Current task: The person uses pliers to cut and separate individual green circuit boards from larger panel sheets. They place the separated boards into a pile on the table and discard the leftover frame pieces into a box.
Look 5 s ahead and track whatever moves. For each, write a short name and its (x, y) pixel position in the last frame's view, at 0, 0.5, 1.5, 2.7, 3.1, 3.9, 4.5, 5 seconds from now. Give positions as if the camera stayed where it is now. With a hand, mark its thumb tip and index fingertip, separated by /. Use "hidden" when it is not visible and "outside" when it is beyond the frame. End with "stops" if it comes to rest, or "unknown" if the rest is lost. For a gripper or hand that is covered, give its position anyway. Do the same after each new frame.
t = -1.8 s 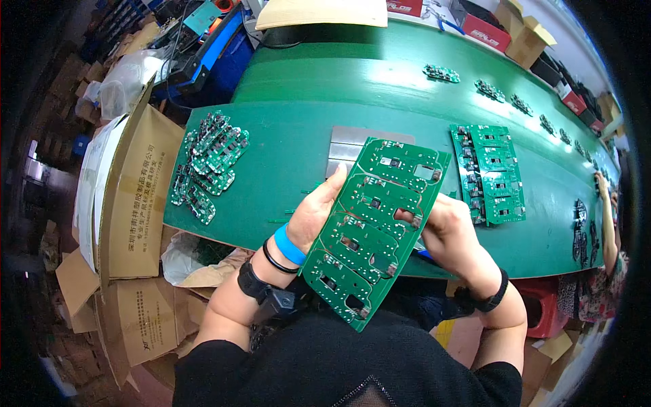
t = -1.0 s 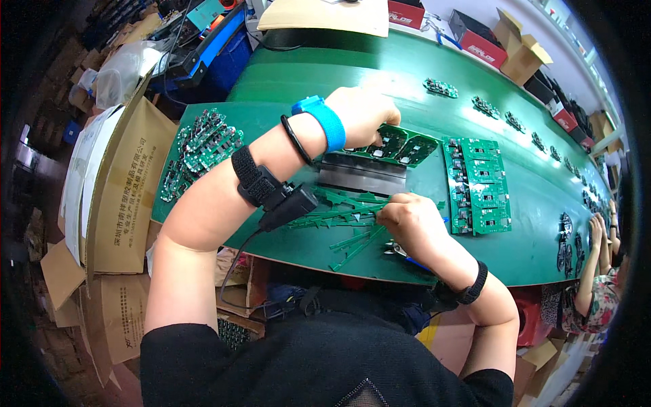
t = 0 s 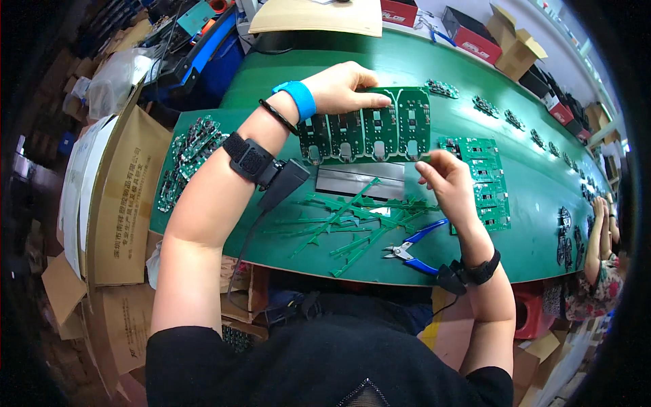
green circuit board panel: (364, 125) (356, 133) (366, 149) (359, 135) hidden hidden hidden hidden
small green circuit board: hidden hidden hidden hidden (342, 117) (408, 56) (418, 74) (418, 74)
small green circuit board: hidden hidden hidden hidden (316, 125) (395, 77) (386, 80) (368, 69)
small green circuit board: hidden hidden hidden hidden (374, 134) (398, 177) (404, 175) (397, 167)
small green circuit board: hidden hidden hidden hidden (399, 142) (434, 201) (441, 192) (427, 187)
left hand: (391, 104)/(367, 106) (377, 99)/(362, 117) (346, 151)/(353, 141) (347, 112)/(358, 98) (335, 95)/(338, 97) (396, 49)/(394, 49) (377, 51)/(373, 57) (375, 47)/(369, 55)
right hand: (416, 165)/(419, 165) (423, 191)/(427, 162) (393, 158)/(392, 146) (384, 118)/(392, 116) (377, 116)/(381, 119) (404, 167)/(406, 158) (412, 164)/(414, 157) (410, 157)/(415, 153)

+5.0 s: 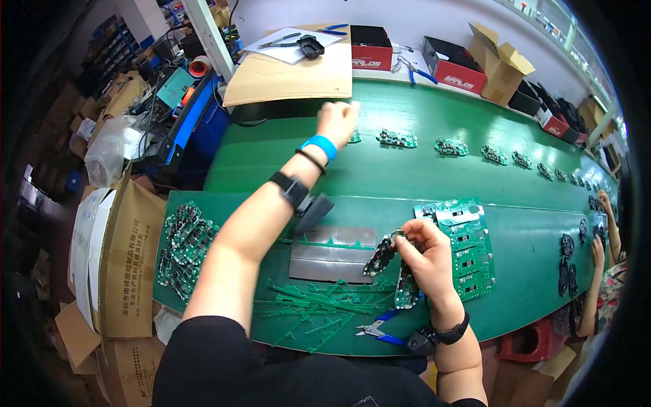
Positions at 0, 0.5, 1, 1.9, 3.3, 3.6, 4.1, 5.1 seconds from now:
green circuit board panel: (467, 247) (467, 247) (467, 247) (467, 247) (459, 244) (461, 254) (250, 272) (235, 278)
small green circuit board: (353, 135) (349, 152) stops
small green circuit board: (380, 255) (335, 153) (317, 156) (286, 161) stops
small green circuit board: (406, 285) (404, 280) (374, 271) (239, 139) (226, 179) stops
thin green frame strip: (334, 244) (334, 244) (334, 244) (322, 244) (352, 272) hidden hidden hidden
left hand: (359, 109)/(354, 117) (336, 142)/(333, 126) (300, 129)/(292, 118) (237, 137)/(237, 135) (325, 308)/(328, 272) (361, 296)/(367, 261) (241, 244)/(261, 229) (205, 245)/(246, 233)
right hand: (396, 241)/(401, 235) (406, 230)/(407, 229) (391, 233)/(390, 231) (369, 257)/(364, 247) (444, 271)/(478, 214) (447, 274)/(483, 220) (351, 302)/(351, 263) (393, 338)/(395, 305)

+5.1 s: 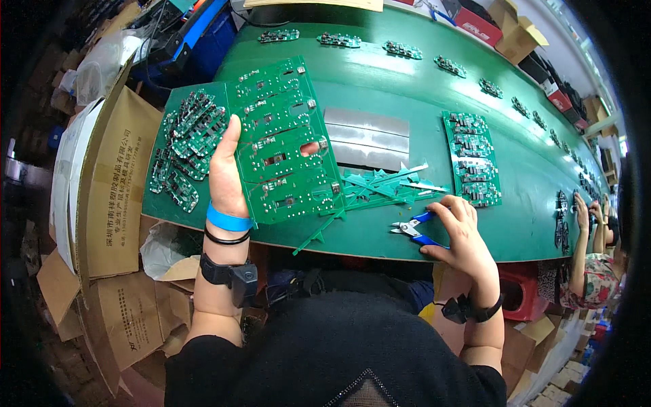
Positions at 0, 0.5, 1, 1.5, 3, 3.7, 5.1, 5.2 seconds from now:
green circuit board panel: (284, 140) (254, 137) (319, 154) (335, 169) (329, 165) (300, 163) hidden hidden
blue-handled cutting pliers: (419, 230) (349, 219) (423, 166) (385, 144) (380, 143) (374, 157) (346, 154) (346, 154)
left hand: (231, 116)/(287, 102) (196, 114)/(253, 93) (280, 134)/(323, 127) (309, 156)/(330, 140) (310, 153)/(332, 137) (257, 137)/(312, 125) unknown
right hand: (430, 249)/(436, 209) (361, 235)/(360, 205) (428, 191)/(431, 150) (396, 169)/(400, 121) (399, 167)/(396, 122) (384, 177)/(385, 141) (364, 182)/(361, 132) (364, 182)/(361, 132)

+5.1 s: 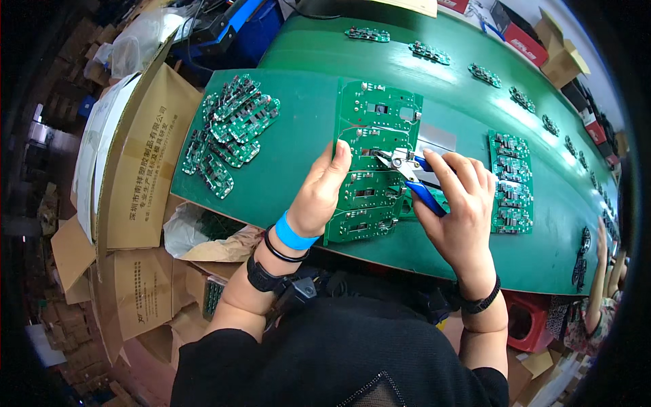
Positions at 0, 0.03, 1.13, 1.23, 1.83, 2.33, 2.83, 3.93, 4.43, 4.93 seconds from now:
green circuit board panel: hidden hidden (368, 159) (367, 159) (334, 165) (350, 144) (349, 138) (326, 162) (325, 142) (322, 123)
blue-handled cutting pliers: (413, 174) (413, 174) (408, 170) (408, 170) (410, 168) (392, 188) (391, 185) (414, 161) (418, 155) (393, 175)
right hand: (422, 201)/(430, 153) (423, 201)/(430, 153) (424, 197)/(424, 150) (423, 196)/(424, 151) (415, 188)/(421, 150) (406, 209)/(406, 160) (404, 206)/(402, 157) (420, 181)/(426, 144) (421, 176)/(436, 136) unknown

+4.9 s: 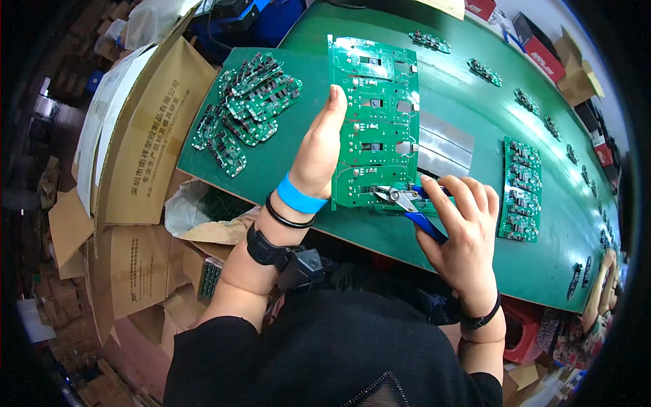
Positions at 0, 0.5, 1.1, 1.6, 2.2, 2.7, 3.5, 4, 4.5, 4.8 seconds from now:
green circuit board panel: (374, 124) (367, 120) (367, 157) (362, 151) (419, 181) (446, 115) (454, 127) (451, 130) (435, 94) (435, 103)
blue-handled cutting pliers: (436, 184) (407, 200) (446, 169) (442, 236) (460, 235) stops
left hand: (336, 86)/(387, 88) (329, 80)/(382, 82) (325, 116)/(386, 120) (319, 109)/(377, 114) (383, 113)/(435, 141) (440, 109)/(449, 91) (440, 119)/(453, 108) (460, 122)/(455, 99) (446, 79)/(437, 70) (447, 80)/(433, 80)

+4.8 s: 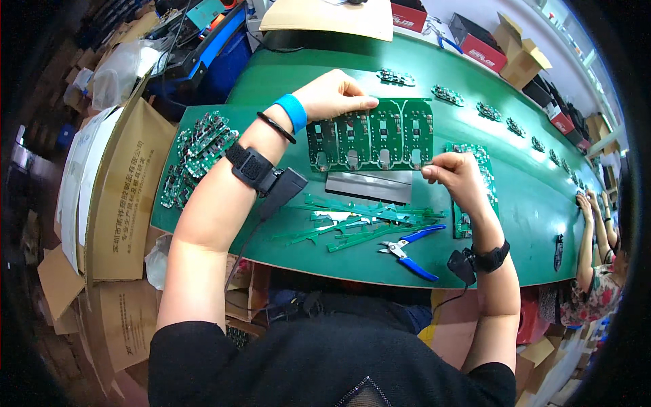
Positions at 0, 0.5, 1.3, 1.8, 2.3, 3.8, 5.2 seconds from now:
green circuit board panel: (370, 134) (372, 151) (379, 147) (376, 140) hidden hidden hidden
small green circuit board: hidden hidden hidden hidden (355, 103) (370, 72) (370, 72)
small green circuit board: hidden hidden hidden hidden (322, 117) (333, 70) (307, 70)
small green circuit board: hidden hidden hidden hidden (390, 143) (388, 196) (258, 64)
small green circuit board: hidden hidden hidden hidden (408, 152) (405, 210) (384, 207)
left hand: (375, 109)/(366, 113) (381, 116)/(368, 130) (361, 141)/(361, 133) (364, 133)/(364, 110) (350, 91)/(342, 88) (338, 42)/(326, 48) (250, 61)/(240, 64)
right hand: (423, 172)/(428, 175) (413, 188)/(411, 159) (402, 152)/(404, 143) (397, 129)/(401, 117) (393, 119)/(394, 118) (396, 178)/(396, 167) (379, 171)/(380, 171)

